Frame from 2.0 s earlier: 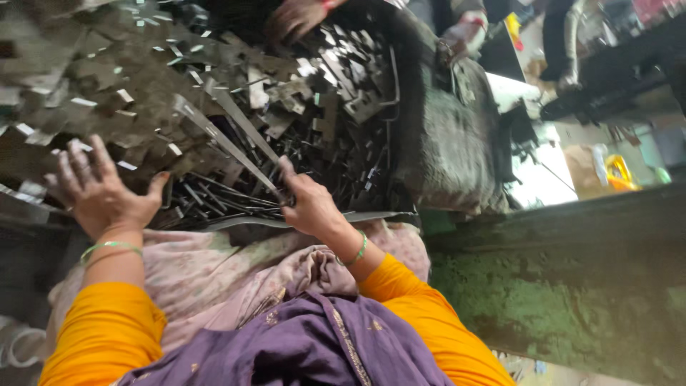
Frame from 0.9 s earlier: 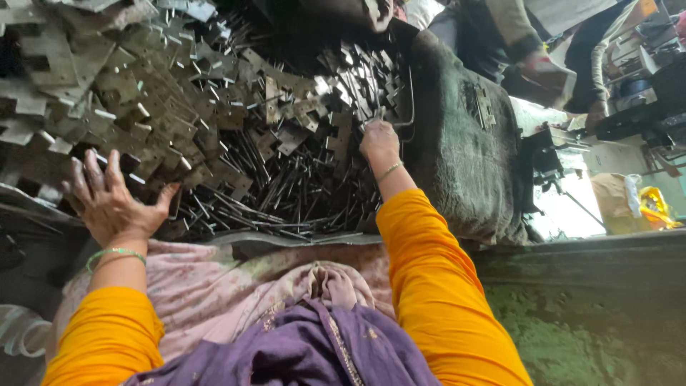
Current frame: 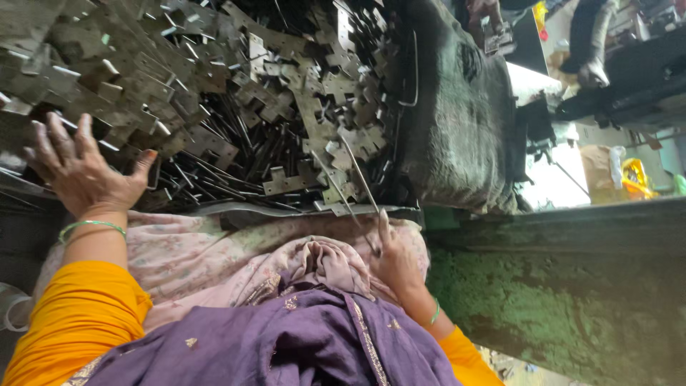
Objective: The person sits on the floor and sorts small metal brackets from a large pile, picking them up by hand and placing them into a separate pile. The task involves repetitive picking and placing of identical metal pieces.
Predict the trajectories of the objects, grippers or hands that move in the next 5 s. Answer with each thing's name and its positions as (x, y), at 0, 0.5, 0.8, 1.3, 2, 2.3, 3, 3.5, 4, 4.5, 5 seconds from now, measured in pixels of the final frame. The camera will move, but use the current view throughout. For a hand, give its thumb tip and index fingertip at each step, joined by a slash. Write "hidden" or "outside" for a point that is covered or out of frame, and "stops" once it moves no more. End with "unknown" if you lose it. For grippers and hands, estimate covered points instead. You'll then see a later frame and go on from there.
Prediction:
long U-shaped metal rod: (352, 191) (392, 172) (395, 160) outside (89, 58) stops
left hand: (155, 154)/(86, 122) (151, 147)/(87, 111) (156, 154)/(126, 131) (169, 164)/(134, 132) (151, 139)/(119, 111) (75, 136)/(37, 121) (9, 151)/outside (67, 140)/(29, 125) (177, 140)/(160, 122) (174, 146)/(156, 124) (177, 134)/(141, 105)
right hand: (369, 252)/(386, 210) (387, 213)/(411, 180) (391, 209)/(417, 180) (150, 67)/(152, 29) (348, 163)/(358, 142) (350, 164)/(362, 147) (341, 162)/(347, 145) (339, 161)/(341, 142) (343, 155)/(341, 136) (338, 172)/(339, 156) (346, 178)/(345, 166)

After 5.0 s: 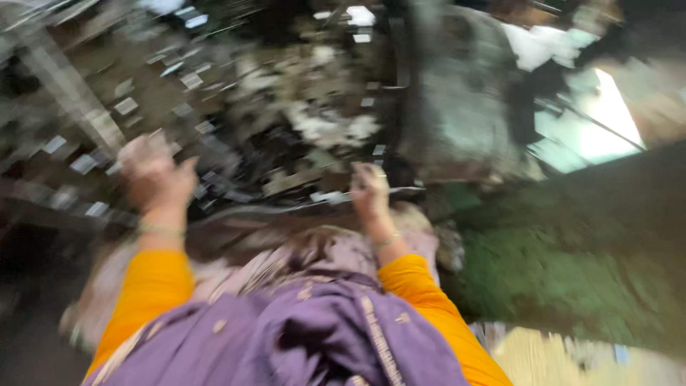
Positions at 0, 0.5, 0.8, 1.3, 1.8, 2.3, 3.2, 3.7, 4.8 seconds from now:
notched metal hinge plate: hidden hidden (213, 147) (216, 175) (186, 174) (214, 193) (270, 210) (467, 98) hidden
notched metal hinge plate: hidden hidden hidden hidden (327, 188) (345, 167) (282, 219) (470, 98) hidden
left hand: (194, 161)/(159, 140) (167, 156)/(162, 161) (208, 151)/(201, 150) (216, 189)/(213, 160) (211, 161)/(205, 146) (216, 192)/(219, 192) (270, 192)/(289, 199) (165, 187)/(150, 175) (163, 153)/(166, 146)
right hand: (359, 176)/(356, 164) (357, 181)/(356, 165) (359, 180)/(357, 164) (342, 186)/(340, 172) (316, 204)/(322, 172) (331, 174)/(337, 161) (289, 231)/(275, 205) (464, 123)/(474, 93) (349, 184)/(350, 172)

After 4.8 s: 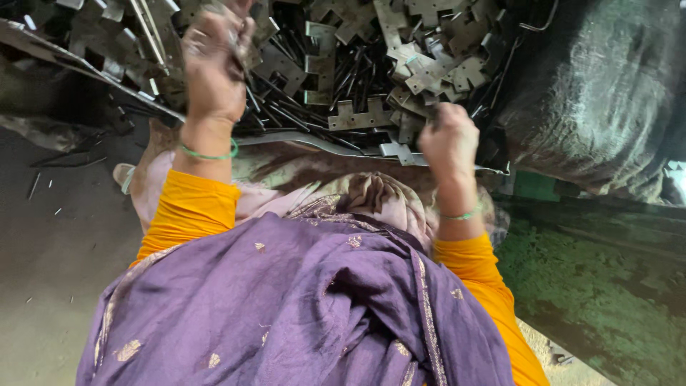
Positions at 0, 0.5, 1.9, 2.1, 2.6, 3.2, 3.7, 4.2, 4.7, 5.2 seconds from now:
notched metal hinge plate: (227, 41) (305, 118) (327, 120) (350, 109) (637, 37) (592, 68) (592, 68) hidden hidden hidden
notched metal hinge plate: (424, 105) (435, 108) (366, 110) (358, 108) (641, 39) (601, 72) (601, 72) hidden hidden hidden
notched metal hinge plate: hidden hidden hidden hidden hidden (248, 28) (308, 116) (330, 117) (489, 63) (574, 61)
notched metal hinge plate: hidden hidden hidden hidden hidden (428, 64) (469, 89) (397, 107) (497, 65) (584, 67)
left hand: (233, 26)/(238, 17) (300, 118)/(304, 118) (320, 102)/(341, 95) (376, 129)/(367, 113) (249, 70)/(230, 53) (284, 35)/(291, 26) (308, 128)/(314, 125) (319, 93)/(335, 85) (316, 84)/(313, 59) (308, 78)/(314, 74)
right hand: (430, 122)/(437, 108) (467, 116)/(474, 110) (371, 144)/(376, 116) (374, 147)/(373, 114) (610, 75)/(639, 53) (420, 72)/(415, 47) (508, 106)/(495, 107) (398, 126)/(406, 99) (496, 98)/(507, 77) (488, 78)/(499, 43)

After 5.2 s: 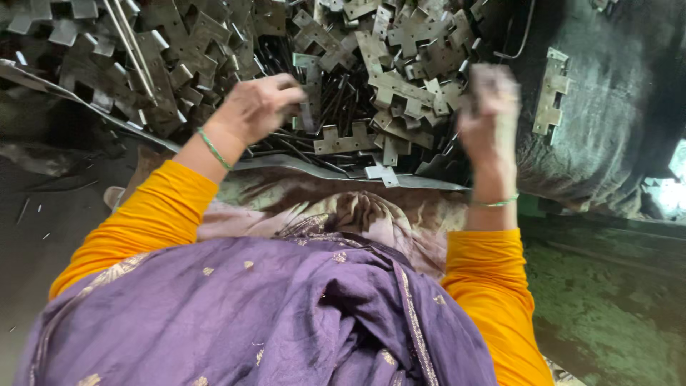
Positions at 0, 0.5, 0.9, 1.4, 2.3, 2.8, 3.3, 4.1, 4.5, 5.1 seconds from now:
notched metal hinge plate: (302, 105) (272, 71) (222, 85) (266, 125) (316, 157) (374, 118) (557, 61) (545, 91) stops
notched metal hinge plate: hidden (413, 105) (405, 114) (397, 123) (361, 134) (381, 120) (560, 63) (555, 95) stops
notched metal hinge plate: hidden hidden hidden hidden hidden hidden hidden (181, 64) (243, 122) (275, 140)
notched metal hinge plate: hidden hidden hidden hidden hidden hidden hidden (369, 85) (403, 120) (413, 152)
left hand: (294, 105)/(300, 101) (260, 114)/(249, 45) (223, 92)/(226, 44) (276, 122)/(276, 121) (327, 141)/(341, 128) (329, 119)/(296, 74) (246, 50)/(210, 19) (185, 36)/(201, 23) (261, 119)/(259, 111) (291, 142)/(295, 135)
right hand: (466, 104)/(474, 72) (408, 138)/(411, 92) (426, 135)/(419, 112) (419, 141)/(422, 120) (366, 127)/(370, 107) (398, 131)/(392, 109) (544, 97)/(571, 61) (387, 107)/(388, 88) (423, 135)/(420, 117) (431, 160)/(429, 143)

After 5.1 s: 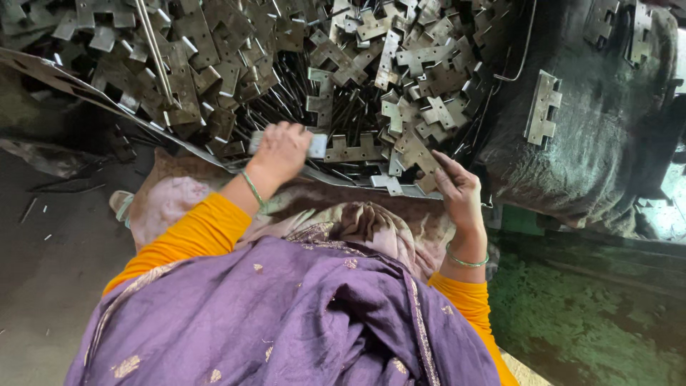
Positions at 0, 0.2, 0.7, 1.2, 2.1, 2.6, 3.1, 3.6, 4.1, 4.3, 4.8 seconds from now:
notched metal hinge plate: (287, 144) (330, 137) (337, 169) (595, 87) (592, 115) stops
notched metal hinge plate: (420, 157) (424, 143) (348, 182) (599, 90) (600, 119) stops
notched metal hinge plate: hidden hidden hidden hidden hidden (315, 116) (309, 119) (365, 132) (536, 95) (630, 89) (601, 135)
notched metal hinge plate: hidden hidden hidden hidden hidden (468, 143) (472, 166) (375, 138) (543, 98) (636, 91) (612, 138)
notched metal hinge plate: hidden hidden hidden hidden hidden hidden hidden hidden (322, 90) (324, 87) (317, 53)
left hand: (301, 146)/(305, 140) (320, 145)/(335, 119) (328, 132)/(350, 140) (222, 96)/(202, 80) (242, 93)/(222, 86) (336, 135)/(322, 106) (331, 129)/(332, 120) (369, 133)/(377, 132) (328, 111)/(317, 67) (342, 96)/(330, 76) (311, 70)/(312, 35)
right hand: (437, 167)/(435, 150) (433, 164)/(439, 141) (356, 193)/(354, 162) (572, 109)/(603, 85) (441, 123)/(428, 103) (468, 147)/(481, 124) (482, 152)/(489, 135) (385, 173)/(386, 133) (536, 128)/(562, 94) (608, 112)/(653, 77) (412, 112)/(433, 86)

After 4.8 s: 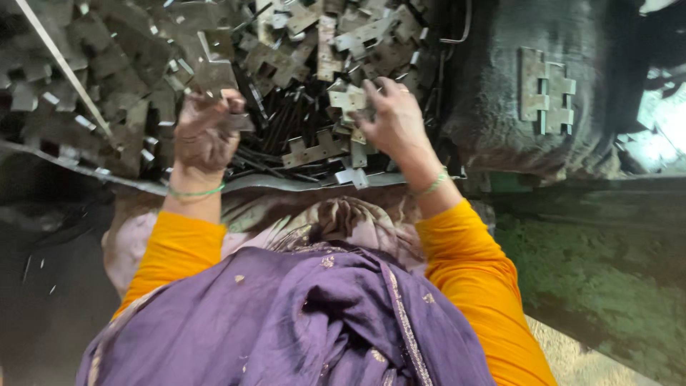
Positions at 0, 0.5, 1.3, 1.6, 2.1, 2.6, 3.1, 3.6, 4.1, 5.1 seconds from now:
notched metal hinge plate: (220, 80) (271, 117) (232, 143) (272, 164) (468, 87) (605, 68) (554, 124) (554, 124) (554, 124) hidden
notched metal hinge plate: (359, 102) (355, 103) (349, 124) (302, 190) (474, 90) (609, 71) (563, 127) (563, 127) (563, 127) hidden
notched metal hinge plate: hidden hidden hidden hidden hidden (190, 103) (157, 118) (264, 155) (195, 137) (432, 101)
notched metal hinge plate: hidden hidden hidden hidden hidden hidden (337, 110) (392, 120) (392, 148) (440, 101)
left hand: (223, 98)/(214, 59) (274, 120)/(272, 114) (255, 125)/(259, 110) (309, 150)/(316, 148) (187, 120)/(166, 113) (192, 114)/(180, 110) (104, 83)/(132, 70) (269, 157)/(269, 152) (228, 136)/(229, 138) (184, 110)/(174, 104)
right hand: (352, 112)/(368, 82) (364, 109)/(366, 90) (363, 157)/(365, 124) (321, 181)/(307, 155) (461, 115)/(486, 88) (584, 72)/(587, 60) (331, 149)/(325, 126) (420, 111)/(416, 110) (392, 151)/(389, 137) (441, 131)/(447, 103)

